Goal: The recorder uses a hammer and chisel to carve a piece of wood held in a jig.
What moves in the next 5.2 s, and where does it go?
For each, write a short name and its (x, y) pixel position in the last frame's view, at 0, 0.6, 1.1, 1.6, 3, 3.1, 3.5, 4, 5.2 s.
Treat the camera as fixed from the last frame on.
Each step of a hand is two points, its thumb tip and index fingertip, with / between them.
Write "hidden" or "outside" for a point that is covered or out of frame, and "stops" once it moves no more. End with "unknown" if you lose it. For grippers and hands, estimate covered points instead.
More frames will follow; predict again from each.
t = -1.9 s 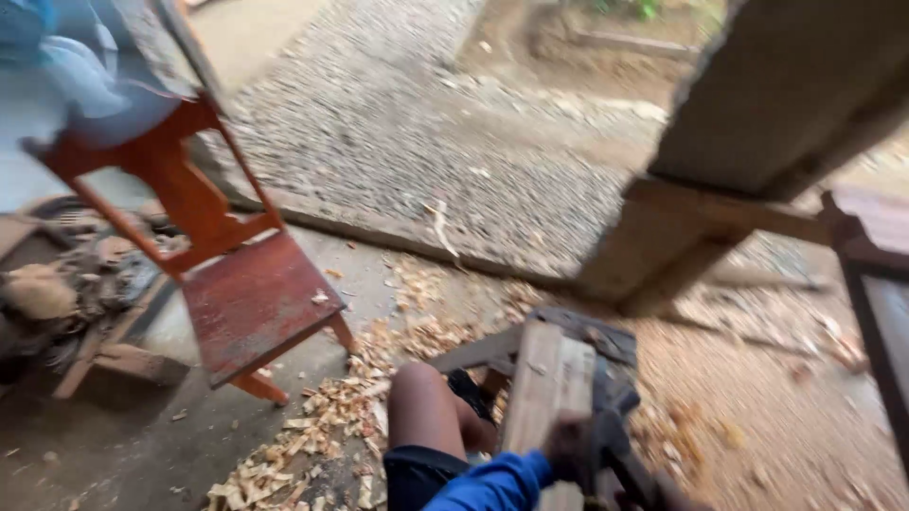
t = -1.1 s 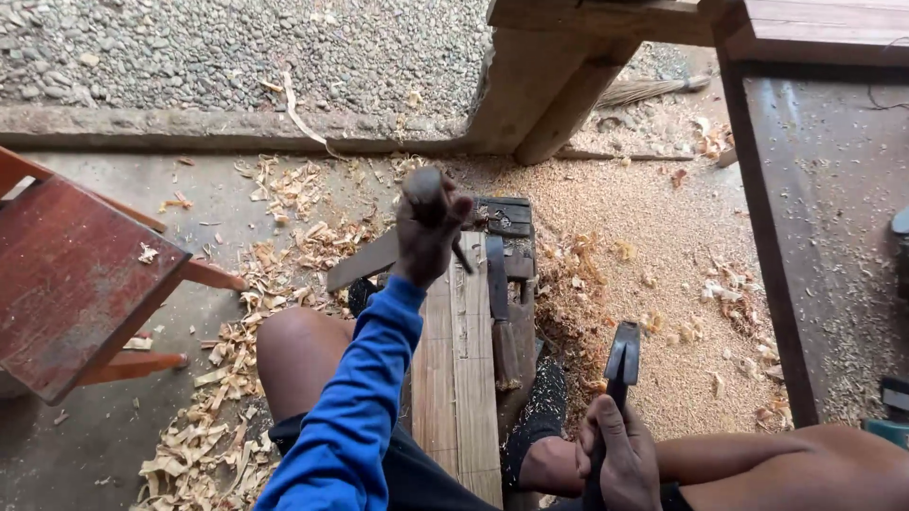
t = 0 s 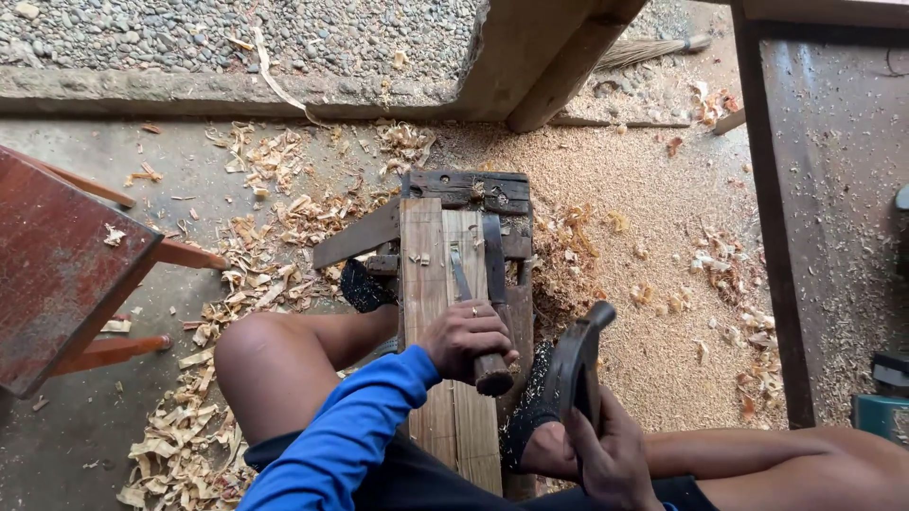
claw hammer: (582, 386) (513, 416) (536, 463) hidden (579, 440) (575, 421) (570, 421) hidden (602, 460)
narrow chisel with brown handle: (474, 321) (457, 328) (455, 343) (458, 343) (435, 158) (440, 214) (418, 155) (519, 114) (546, 317)
left hand: (512, 356)/(499, 349) (500, 368)/(495, 359) (501, 367)/(500, 354) (506, 358)/(500, 350) (472, 149)/(454, 130) (483, 220)/(465, 203) (439, 180)/(437, 169) (505, 170)/(486, 137) (519, 340)/(512, 330)
right hand: (571, 409)/(565, 401) (517, 438)/(534, 412) (529, 465)/(550, 438) (534, 484)/(548, 461) (559, 441)/(569, 427) stops

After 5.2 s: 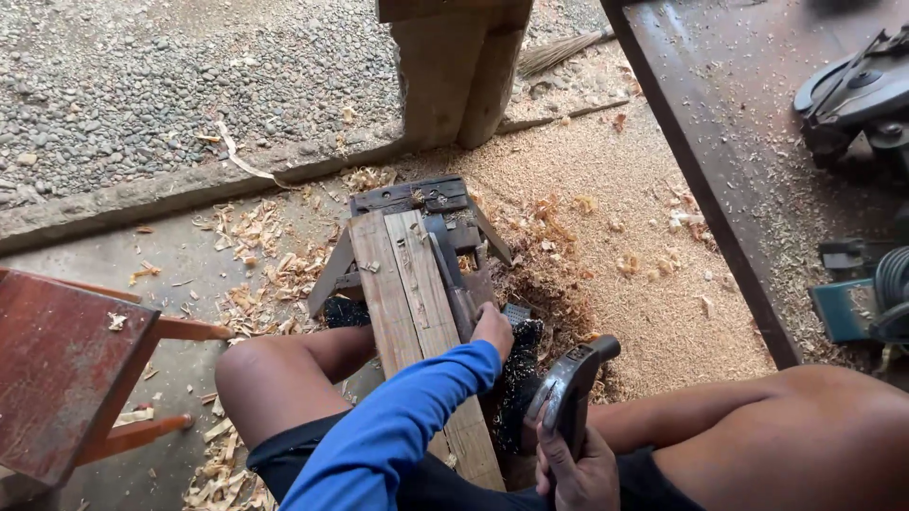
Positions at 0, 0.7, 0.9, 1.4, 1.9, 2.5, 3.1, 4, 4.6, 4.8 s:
claw hammer: (570, 414) (591, 415) (596, 418) (579, 420) (565, 418) (559, 404) (544, 398) (735, 293) (549, 369) (551, 374)
narrow chisel with brown handle: (483, 294) (446, 315) stops
wide chisel with mushroomed wooden handle: (452, 280) (495, 312) (414, 282) (418, 251) (437, 253) (449, 261) (445, 274) (427, 277) (414, 226) (421, 248)
left hand: (501, 337)/(494, 330) (513, 341)/(517, 312) (431, 274)/(416, 246) (418, 247)/(411, 205) (448, 264)/(448, 223) (482, 278)/(466, 243) (473, 295)/(461, 259) (455, 292)/(448, 272) (439, 230)/(428, 223) (447, 259)/(441, 243)
right hand: (545, 428)/(537, 421) (571, 428)/(564, 425) (578, 429)/(568, 429) (561, 423)/(551, 433) (552, 422)/(544, 430) (544, 416)/(535, 425) (532, 410)/(521, 407) (699, 308)/(623, 269) (542, 396)/(531, 394) (548, 395)/(541, 411)

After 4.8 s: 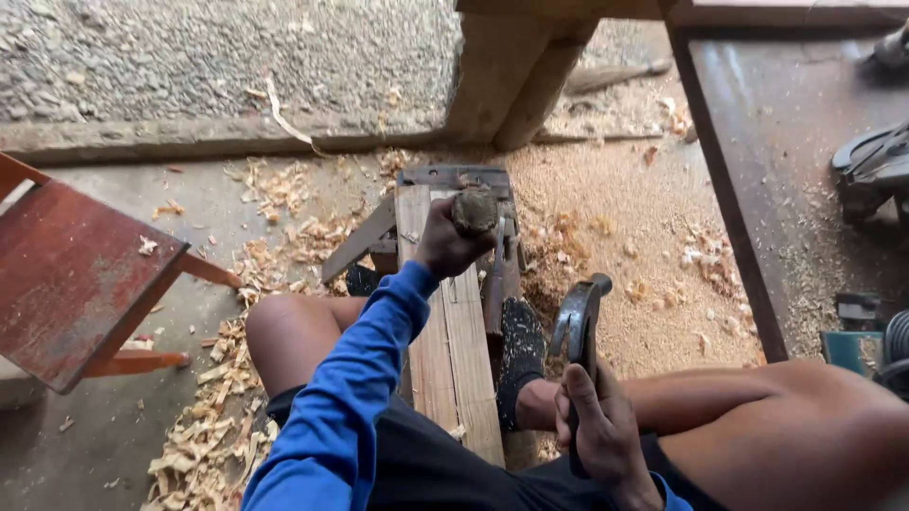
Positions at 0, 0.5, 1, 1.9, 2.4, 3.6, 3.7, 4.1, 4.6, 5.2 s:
claw hammer: (582, 355) (572, 352) (601, 291) (606, 236) (575, 345) (565, 333) (563, 330) (607, 238) (512, 169) (556, 293)
wide chisel with mushroomed wooden handle: (469, 223) (480, 231) (478, 225) (461, 232) (469, 189) (478, 204) (482, 205) (461, 201) (446, 214) (422, 168)
left hand: (495, 235)/(493, 220) (507, 246)/(502, 218) (502, 237)/(499, 220) (489, 238)/(481, 228) (494, 185)/(491, 164) (501, 214)/(497, 197) (504, 217)/(500, 198) (485, 211)/(479, 199) (472, 220)/(467, 215) (445, 141)/(443, 140)
right hand: (578, 373)/(566, 389) (570, 366)/(557, 380) (611, 314)/(588, 333) (527, 256)/(541, 264) (569, 361)/(560, 377) (559, 346)/(549, 364) (558, 345)/(548, 362) (602, 265)/(576, 282) (524, 218)/(533, 225) (543, 319)/(541, 339)

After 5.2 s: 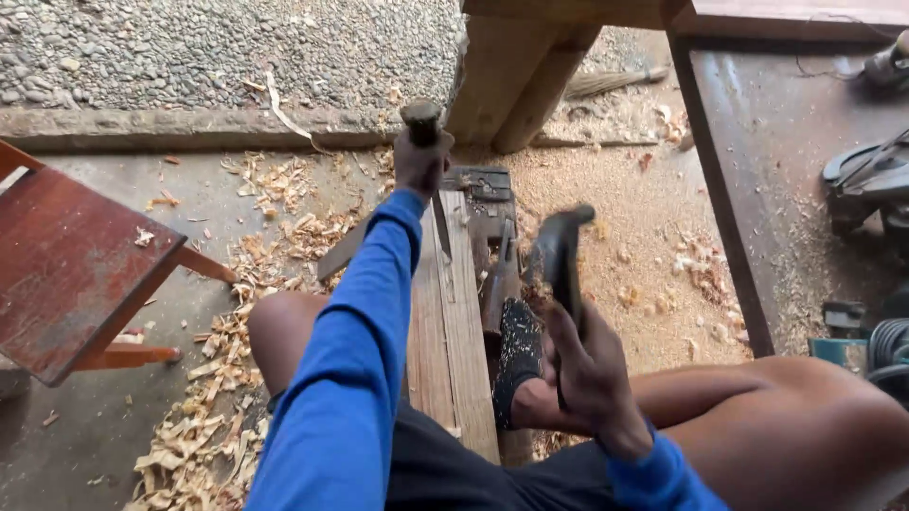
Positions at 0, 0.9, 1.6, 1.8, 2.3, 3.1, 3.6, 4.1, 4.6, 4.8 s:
claw hammer: (564, 287) (561, 329) (558, 323) (557, 322) (555, 316) (605, 207) (499, 151) (504, 180) (556, 214) (557, 210)
wide chisel with mushroomed wooden handle: (428, 159) (469, 162) (473, 162) (476, 163) (516, 156) (451, 170) (434, 172) (448, 176) (465, 162) (466, 173)
left hand: (452, 132)/(449, 132) (496, 167)/(491, 156) (498, 170)/(493, 160) (501, 171)/(496, 158) (531, 163)/(529, 148) (474, 177)/(470, 177) (465, 178)/(459, 163) (471, 172)/(466, 167) (489, 173)/(484, 165) (488, 185)/(482, 174)
right hand: (551, 312)/(547, 332) (557, 344)/(549, 365) (555, 338)/(543, 357) (554, 336)/(543, 356) (553, 329)/(542, 351) (602, 238)/(580, 254) (507, 176)/(519, 197) (498, 210)/(522, 221) (547, 241)/(541, 258) (547, 236)/(543, 254)

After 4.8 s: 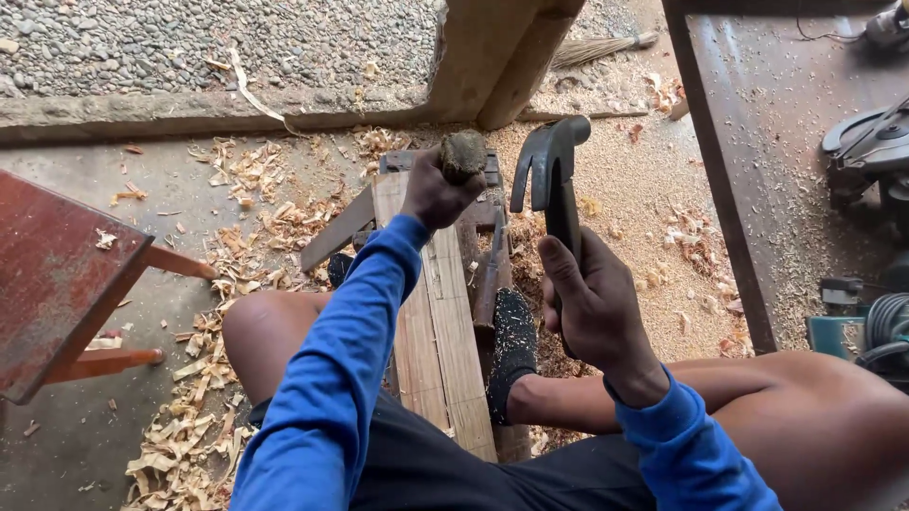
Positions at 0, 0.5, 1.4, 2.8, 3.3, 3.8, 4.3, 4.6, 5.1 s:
claw hammer: (560, 213) (492, 158) (579, 268) (596, 238) (660, 184) (515, 115) (487, 228) (565, 383) (558, 362)
wide chisel with mushroomed wooden handle: (457, 166) (455, 177) (452, 148) (456, 151) (451, 146) (436, 157) (430, 165) (409, 101) (397, 246)
left hand: (481, 178)/(475, 167) (480, 193)/(474, 177) (476, 158)/(471, 151) (482, 158)/(474, 150) (476, 155)/(470, 147) (462, 163)/(455, 158) (459, 172)/(453, 157) (437, 80)/(425, 75) (438, 228)/(422, 224)
right hand: (550, 244)/(544, 260) (527, 223)/(531, 220) (573, 298)/(558, 306) (589, 271)/(571, 291) (648, 225)/(617, 239) (525, 158)/(533, 173) (483, 271)/(502, 283) (559, 390)/(544, 402) (558, 378)/(539, 397)

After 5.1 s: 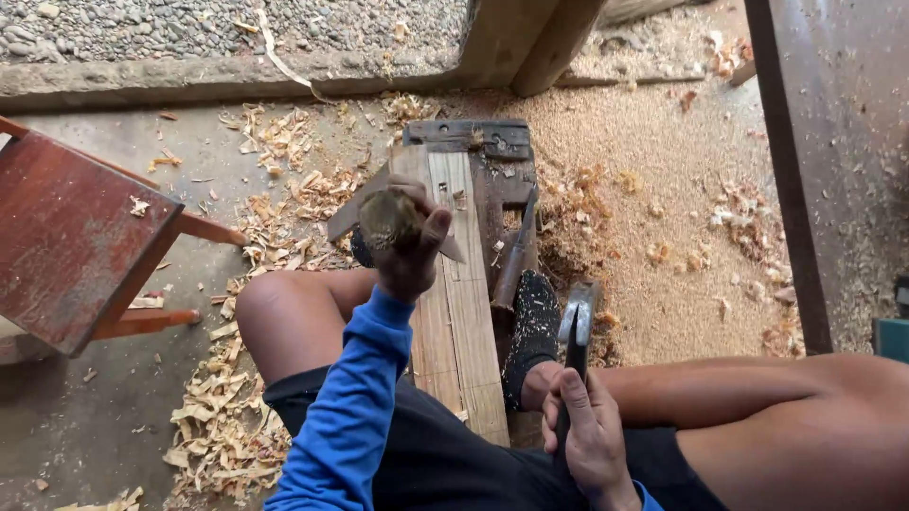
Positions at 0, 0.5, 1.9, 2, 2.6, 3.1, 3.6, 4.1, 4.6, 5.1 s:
claw hammer: (575, 355) (572, 348) (559, 344) (559, 345) (635, 277) (801, 229) (581, 319) (603, 351) (594, 336) (589, 322)
wide chisel with mushroomed wooden handle: (405, 230) (432, 241) (440, 240) (444, 246) (458, 238) (473, 239) (473, 192) (431, 205) (433, 202) (455, 196)
left hand: (448, 211)/(431, 206) (473, 238)/(446, 219) (480, 234)/(442, 220) (481, 238)/(443, 227) (495, 236)/(481, 230) (504, 251)/(496, 233) (494, 202)/(485, 190) (469, 208)/(457, 195) (470, 205)/(456, 195) (491, 205)/(481, 192)
right hand: (575, 372)/(554, 391) (573, 364)/(550, 381) (558, 360)/(538, 373) (557, 359)/(536, 371) (610, 344)/(593, 322) (663, 327)/(657, 345) (571, 357)/(574, 367) (596, 379)/(581, 391) (589, 364)/(571, 373) (582, 354)/(562, 357)

